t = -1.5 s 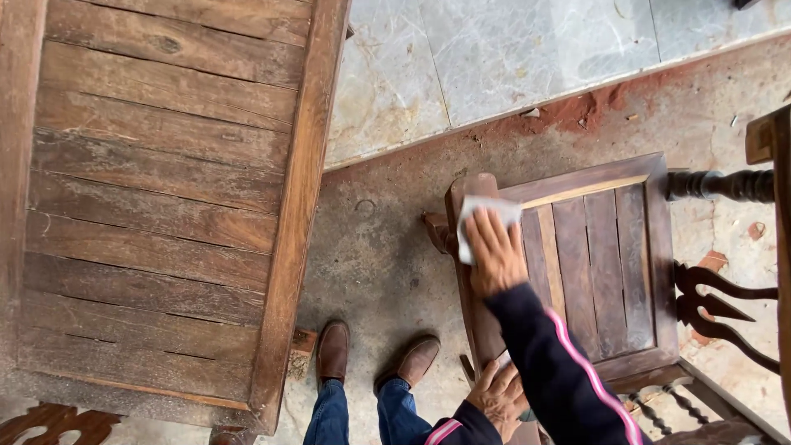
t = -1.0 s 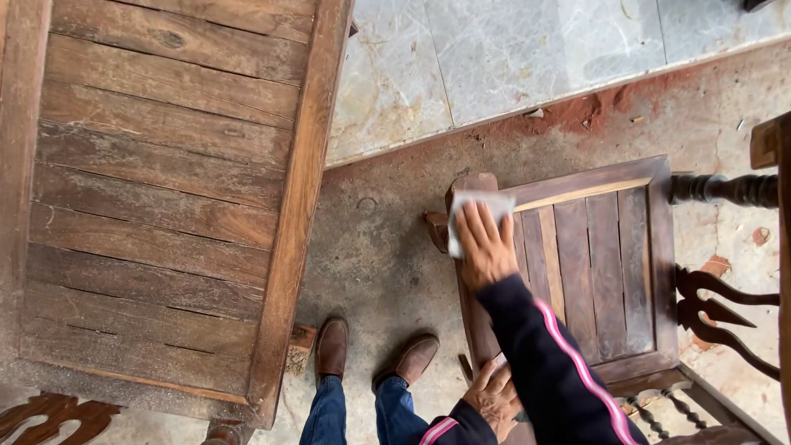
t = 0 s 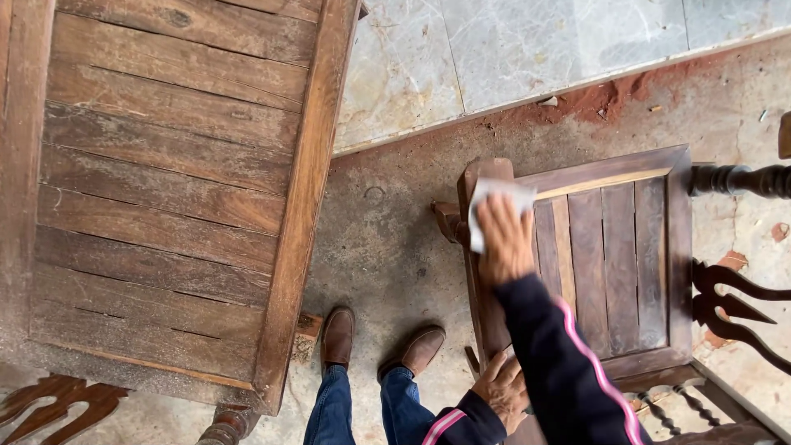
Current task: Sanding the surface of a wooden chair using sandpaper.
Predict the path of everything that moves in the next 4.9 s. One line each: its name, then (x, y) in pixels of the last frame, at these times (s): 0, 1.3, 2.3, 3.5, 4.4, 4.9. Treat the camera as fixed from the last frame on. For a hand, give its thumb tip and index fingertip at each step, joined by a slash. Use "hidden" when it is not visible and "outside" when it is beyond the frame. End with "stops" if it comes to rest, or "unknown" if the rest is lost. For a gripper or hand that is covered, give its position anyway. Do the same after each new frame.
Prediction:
folded white and teal sandpaper: (499, 208) (504, 256) (519, 311) (522, 264) (540, 431) (522, 435)
folded white and teal sandpaper: hidden (515, 391) (479, 163) (479, 163) (536, 385) (524, 285)
left hand: (531, 404)/(546, 374) (524, 405)/(537, 377) (488, 202)/(507, 169) (481, 205)/(506, 175) (515, 402)/(540, 387) (522, 320)/(540, 301)
right hand: (482, 239)/(485, 203) (495, 276)/(484, 237) (496, 341)/(505, 302) (502, 305)/(516, 268) outside/(558, 430) (524, 435)/(544, 429)

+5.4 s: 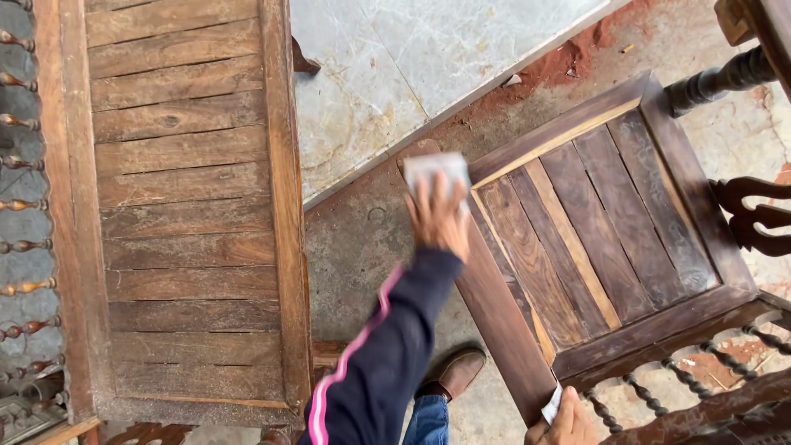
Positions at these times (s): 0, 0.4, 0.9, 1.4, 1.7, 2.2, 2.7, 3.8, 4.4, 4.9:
folded white and teal sandpaper: (552, 403) (556, 401) (494, 269) (471, 264) (490, 296) (469, 264) (463, 252) (507, 329) (542, 375) (558, 367)
folded white and teal sandpaper: (436, 179) (471, 226) (439, 149) (438, 150) (438, 149) (437, 151) (437, 153) (442, 159) (465, 211) (476, 227)
left hand: (467, 215)/(465, 187) (487, 257)/(493, 236) (452, 179)/(462, 155) (452, 179)/(458, 155) (452, 180)/(459, 155) (450, 179)/(456, 156) (451, 181)/(457, 158) (457, 189)/(463, 165) (476, 245)/(487, 219) (485, 260)/(497, 236)
right hand: (556, 409)/(573, 389) (557, 406)/(575, 384) (480, 307)/(474, 271) (457, 294)/(444, 262) (477, 321)/(463, 286) (454, 297)/(444, 265) (452, 284)/(438, 252) (493, 355)/(482, 318) (522, 386)/(516, 355) (541, 394)/(538, 356)

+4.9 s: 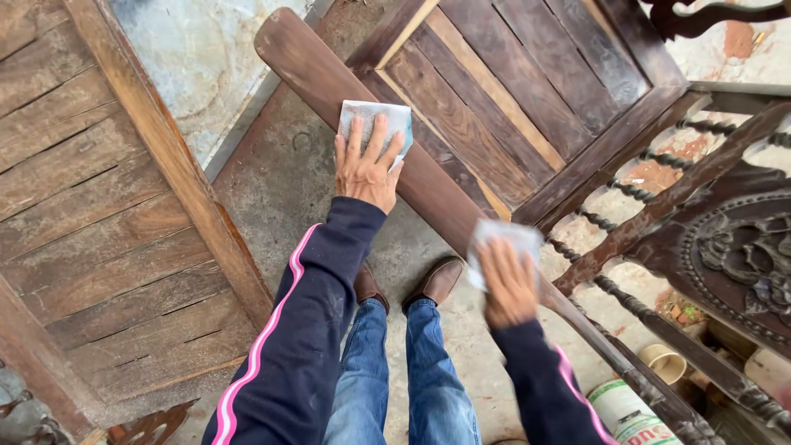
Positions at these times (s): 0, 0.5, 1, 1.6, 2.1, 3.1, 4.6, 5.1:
folded white and teal sandpaper: (504, 250) (516, 254) (539, 263) (563, 290) (531, 266) (516, 257) (543, 268) (541, 271)
folded white and teal sandpaper: (376, 131) (378, 135) (458, 216) (458, 200) stops
left hand: (399, 166)/(402, 134) (403, 167)/(403, 137) (474, 250)/(484, 225) (468, 234)/(476, 194) stops
right hand: (494, 281)/(481, 246) (508, 287)/(497, 252) (544, 291)/(542, 263) (550, 315)/(549, 283) (527, 298)/(527, 267) (523, 276)/(526, 260) (537, 292)/(540, 264) (527, 298)/(531, 269)

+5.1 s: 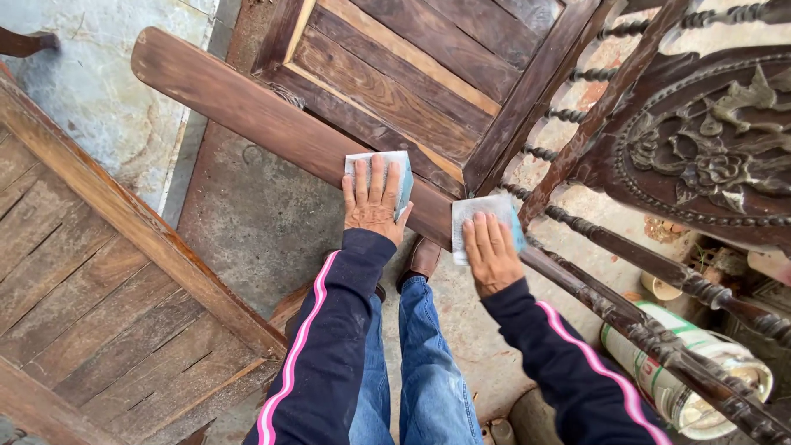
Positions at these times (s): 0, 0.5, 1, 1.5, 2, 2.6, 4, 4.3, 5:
folded white and teal sandpaper: (486, 224) (464, 221) (514, 240) (546, 256) (496, 250) (422, 223) (334, 177) (206, 88) (238, 129)
folded white and teal sandpaper: (379, 180) (377, 181) (383, 182) (397, 208) (363, 183) (359, 181) (177, 67) (165, 63) (272, 230)
left hand: (409, 205)/(392, 163) (409, 208)/(392, 167) (415, 207)/(400, 166) (417, 238)/(416, 204) (388, 209)/(373, 169) (384, 204)/(368, 167) (193, 78)/(174, 49) (178, 72)/(166, 46) (277, 215)/(244, 200)
right hand: (480, 254)/(475, 225) (466, 251)/(460, 223) (506, 259)/(508, 236) (538, 276)/(529, 249) (491, 277)/(472, 250) (430, 259)/(408, 232) (341, 200)/(304, 176) (242, 133)/(194, 108) (277, 151)/(231, 147)

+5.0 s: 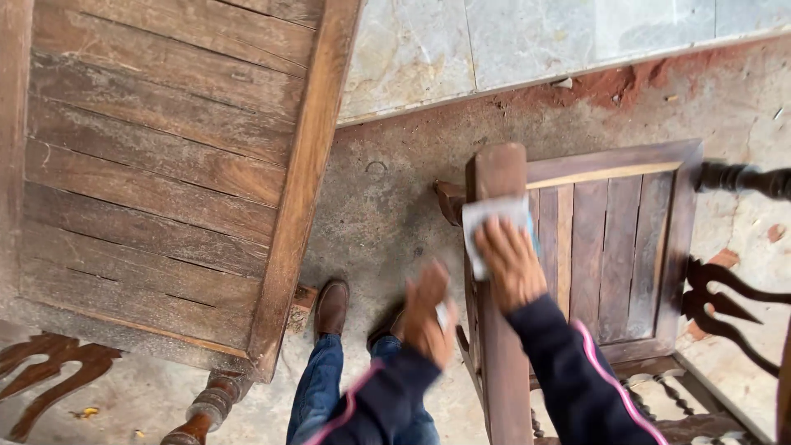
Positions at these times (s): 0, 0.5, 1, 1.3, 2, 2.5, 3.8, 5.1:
folded white and teal sandpaper: (497, 230) (491, 187) (494, 169) (503, 233) (512, 190) (544, 310) (529, 110) (517, 120)
folded white and teal sandpaper: (441, 316) (507, 375) (509, 374) (509, 381) (438, 319) (490, 123) (483, 127) (482, 126)
left hand: (453, 310)/(446, 274) (504, 403)/(519, 373) (513, 413)/(530, 375) (514, 415)/(531, 383) (436, 348)/(453, 315) (489, 127)/(479, 109) (478, 148)/(491, 104) (479, 145)/(489, 100)
right hand: (498, 269)/(481, 235) (491, 228)/(471, 195) (481, 219)/(473, 177) (496, 270)/(485, 227) (500, 239)/(500, 193) (533, 341)/(548, 303) (529, 148)/(532, 117) (524, 154)/(518, 134)

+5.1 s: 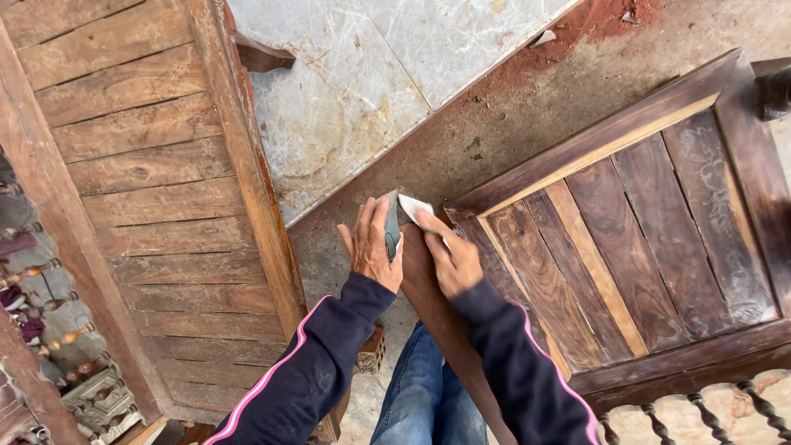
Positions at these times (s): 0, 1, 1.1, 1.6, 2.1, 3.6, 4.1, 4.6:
folded white and teal sandpaper: (418, 211) (451, 264) (454, 263) (438, 241) (444, 255) (510, 385) (510, 378) (503, 371)
left hand: (401, 238)/(381, 204) (400, 237)/(385, 204) (400, 237)/(387, 205) (400, 237)/(388, 204) (399, 236)/(388, 203) (403, 239)/(388, 209) (417, 255)/(393, 225) (416, 252)/(391, 221)
right hand: (435, 248)/(424, 226) (448, 283)/(453, 259) (451, 285)/(451, 260) (444, 266)/(439, 240) (450, 271)/(442, 248) (511, 396)/(510, 369) (507, 390)/(507, 365) (512, 406)/(513, 372)

